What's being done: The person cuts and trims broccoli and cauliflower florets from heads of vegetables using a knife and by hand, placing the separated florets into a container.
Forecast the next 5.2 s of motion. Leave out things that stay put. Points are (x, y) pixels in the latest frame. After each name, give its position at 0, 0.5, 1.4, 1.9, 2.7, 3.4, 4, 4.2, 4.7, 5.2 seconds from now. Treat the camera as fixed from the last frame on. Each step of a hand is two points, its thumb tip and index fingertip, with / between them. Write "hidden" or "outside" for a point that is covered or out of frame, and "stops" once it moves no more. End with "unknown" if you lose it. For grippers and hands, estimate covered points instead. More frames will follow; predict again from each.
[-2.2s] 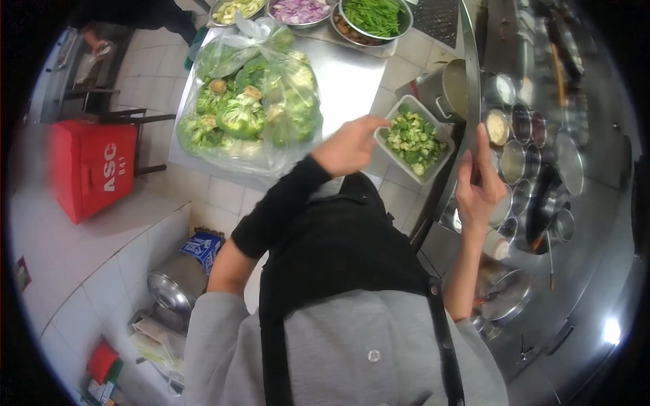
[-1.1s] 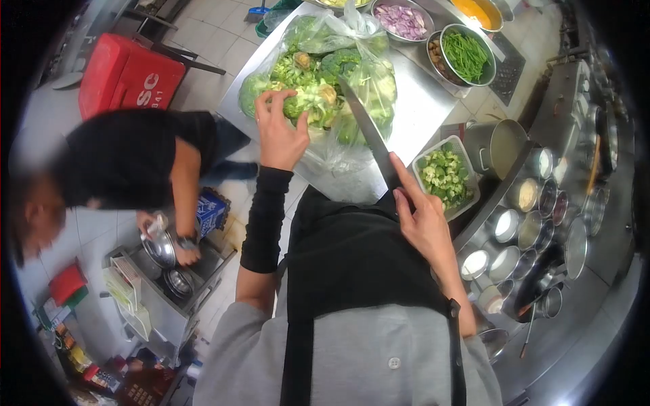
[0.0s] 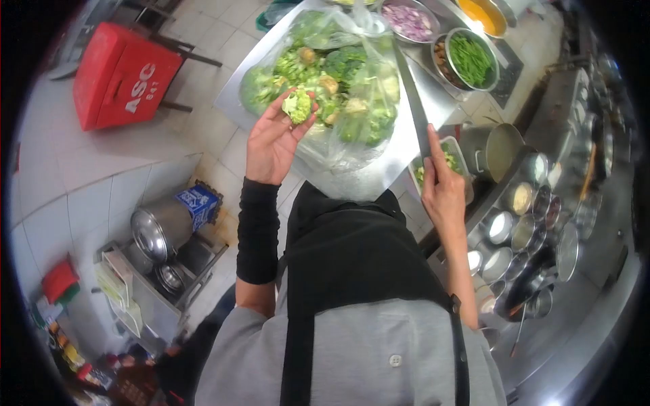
large kitchen knife with black handle: (416, 112) (378, 136) (393, 138) (400, 127) (338, 127) (513, 113) (488, 148) (451, 123) (371, 128) (354, 142)
pale, partly cut broccoli head: (323, 98) (323, 98) (320, 115) (312, 94) (310, 92) (309, 97) (312, 95) (312, 101) (312, 96) (318, 96)
broccoli floret: (297, 106) (489, 200) hidden hidden hidden hidden hidden hidden hidden hidden
broccoli floret: hidden hidden hidden hidden (296, 100) (390, 163) hidden hidden hidden hidden
left hand: (287, 117)/(294, 89) (476, 198)/(488, 168) (299, 118)/(288, 96) (306, 117)/(283, 74) (301, 110)/(288, 87) (393, 177)/(404, 160) (317, 95)/(290, 56) (310, 114)/(293, 67) (311, 110)/(295, 96) (311, 107)/(293, 95)
right hand: (427, 164)/(430, 124) (386, 195)/(401, 161) (401, 186)/(411, 155) (406, 184)/(417, 147) (383, 195)/(365, 145) (500, 178)/(520, 143) (475, 199)/(497, 171) (449, 186)/(464, 151) (398, 193)/(394, 152) (392, 200)/(377, 158)

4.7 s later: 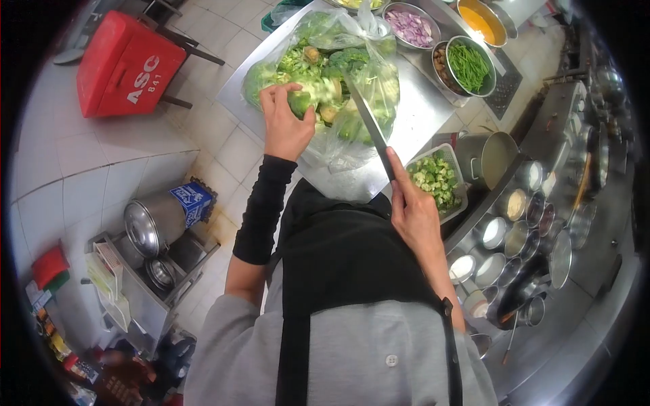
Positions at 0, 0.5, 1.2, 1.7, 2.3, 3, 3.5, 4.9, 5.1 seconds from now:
large kitchen knife with black handle: (371, 124) (353, 138) (343, 128) (371, 122) (346, 133) (482, 117) (521, 173) (356, 104) (348, 117)
broccoli floret: hidden hidden hidden hidden (291, 102) (342, 124) hidden hidden hidden
left hand: (312, 106)/(298, 91) (313, 103)/(295, 90) (294, 106)/(287, 98) (326, 122)/(301, 102) (303, 104)/(292, 90) (352, 125)/(354, 114) (422, 130)/(427, 89) (322, 97)/(303, 83) (315, 94)/(299, 82)
right hand: (394, 189)/(392, 148) (388, 197)/(375, 154) (373, 169)/(359, 128) (394, 179)/(391, 138) (380, 186)/(367, 147) (476, 175)/(495, 141) (501, 219)/(524, 196) (376, 160)/(385, 166) (369, 159)/(373, 161)

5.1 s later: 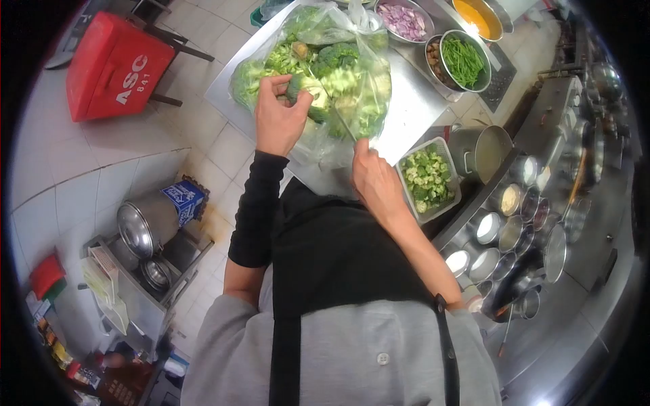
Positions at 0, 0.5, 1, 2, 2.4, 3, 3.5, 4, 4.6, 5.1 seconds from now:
large kitchen knife with black handle: (338, 115) (374, 97) (342, 95) (316, 101) (316, 101) (316, 101) (316, 101) (310, 84) (359, 124) (341, 141)
pale, partly cut broccoli head: (308, 95) (290, 96) (302, 90) (429, 117) (428, 140) (415, 113) (376, 111) (311, 99) (308, 95) (307, 95)
broccoli floret: hidden hidden hidden (445, 149) (436, 176) (431, 185) hidden hidden hidden hidden
left hand: (304, 92)/(287, 80) (266, 97)/(273, 77) (283, 84)/(285, 60) (433, 126)/(414, 97) (429, 146)/(425, 115) (414, 100)/(412, 98) (368, 124)/(364, 85) (306, 110)/(298, 95) (307, 102)/(300, 86) (305, 106)/(298, 90)
right hand: (360, 158)/(365, 160) (389, 147)/(396, 152) (351, 128)/(340, 97) (430, 140)/(445, 132) (429, 165)/(437, 166) (429, 182)/(430, 181) (424, 180)/(419, 179) (318, 170)/(332, 150) (378, 176)/(390, 175) (382, 198)/(386, 195)

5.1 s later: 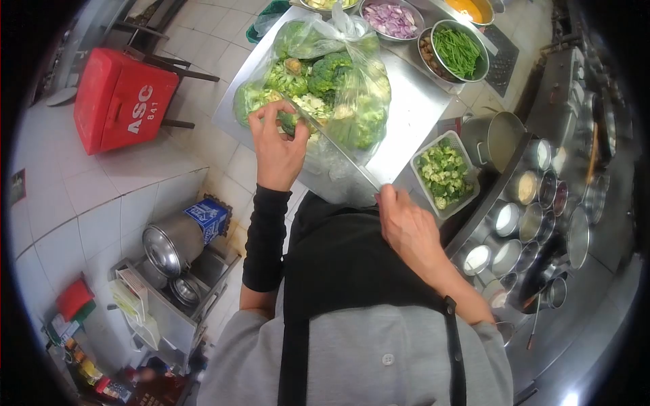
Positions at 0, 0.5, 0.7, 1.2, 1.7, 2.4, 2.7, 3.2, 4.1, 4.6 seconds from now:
large kitchen knife with black handle: (342, 153) (312, 88) (311, 80) (322, 81) stops
pale, partly cut broccoli head: (302, 114) (277, 132) (287, 134) (337, 139) (365, 139) (364, 137) (357, 134) (330, 114) (351, 137) (348, 149)
small broccoli floret: hidden hidden hidden hidden hidden hidden (386, 153) (420, 166) hidden hidden
left hand: (302, 124)/(293, 109) (258, 140)/(257, 124) (264, 133)/(271, 118) (350, 147)/(345, 114) (372, 149)/(362, 116) (365, 129)/(366, 114) (365, 138)/(351, 114) (323, 103)/(328, 89) (352, 148)/(345, 107) (349, 160)/(349, 127)
right hand: (388, 205)/(391, 202) (355, 123)/(349, 107) (350, 110)/(341, 92) (365, 145)/(354, 119) (391, 166)/(384, 142) (381, 151)/(381, 127) (378, 153)/(380, 139) (418, 170)/(419, 164) (379, 160)/(383, 147) (362, 161)/(371, 158)

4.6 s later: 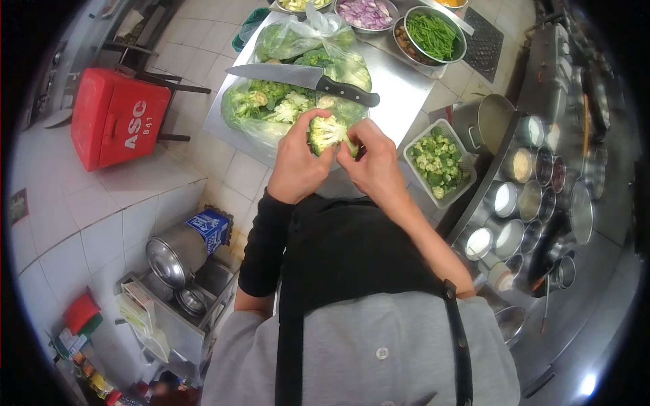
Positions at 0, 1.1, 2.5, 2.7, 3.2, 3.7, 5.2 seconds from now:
large kitchen knife with black handle: (305, 78) (303, 77) (307, 126) (312, 128) (417, 69) (525, 110) (357, 104)
pale, partly cut broccoli head: (328, 135) (288, 115) (308, 135) (314, 132) (315, 131) (444, 165) hidden
dark green broccoli head: (316, 59) (316, 59) (316, 59) (316, 59) (316, 59) (316, 59) (290, 109)
left hand: (330, 145)/(327, 113) (283, 127)/(277, 121) (309, 146)/(301, 144) (314, 148)/(307, 145) (321, 138)/(310, 125) (449, 200)/(449, 163) (283, 106)/(257, 102)
right hand: (343, 145)/(352, 142) (366, 120)/(366, 108) (332, 162)/(348, 161) (326, 155)/(342, 156) (412, 138)/(418, 136) (500, 156)/(488, 166) (373, 159)/(386, 163)

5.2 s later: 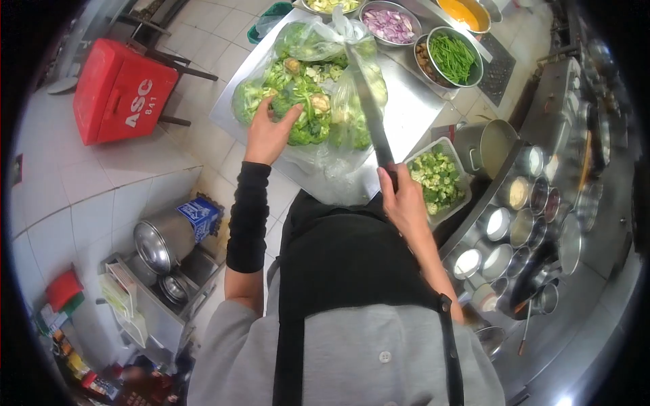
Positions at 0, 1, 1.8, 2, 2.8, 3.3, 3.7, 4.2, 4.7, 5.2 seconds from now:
large kitchen knife with black handle: (372, 117) (351, 122) (363, 129) (377, 122) (403, 117) (388, 121) (379, 123) (391, 126) (401, 109) (354, 139)
dark green broccoli head: (303, 112) (309, 103) (314, 98) (307, 101) (342, 69) (320, 67) (250, 121) (293, 114) (309, 107) (310, 111)
left hand: (297, 109)/(270, 100) (314, 103)/(283, 90) (309, 96)/(286, 88) (281, 86)/(286, 88) (349, 84)/(331, 52) (334, 79)/(299, 53) (205, 145)/(225, 119) (256, 123)/(258, 103) (297, 107)/(295, 85) (307, 111)/(300, 100)
right hand: (381, 174)/(392, 179) (372, 175)/(386, 180) (385, 182)/(398, 190) (391, 180)/(402, 188) (409, 158)/(417, 146) (390, 153)/(383, 131) (368, 155)/(355, 144) (391, 143)/(395, 136) (406, 144)/(416, 137) (381, 184)/(390, 187)

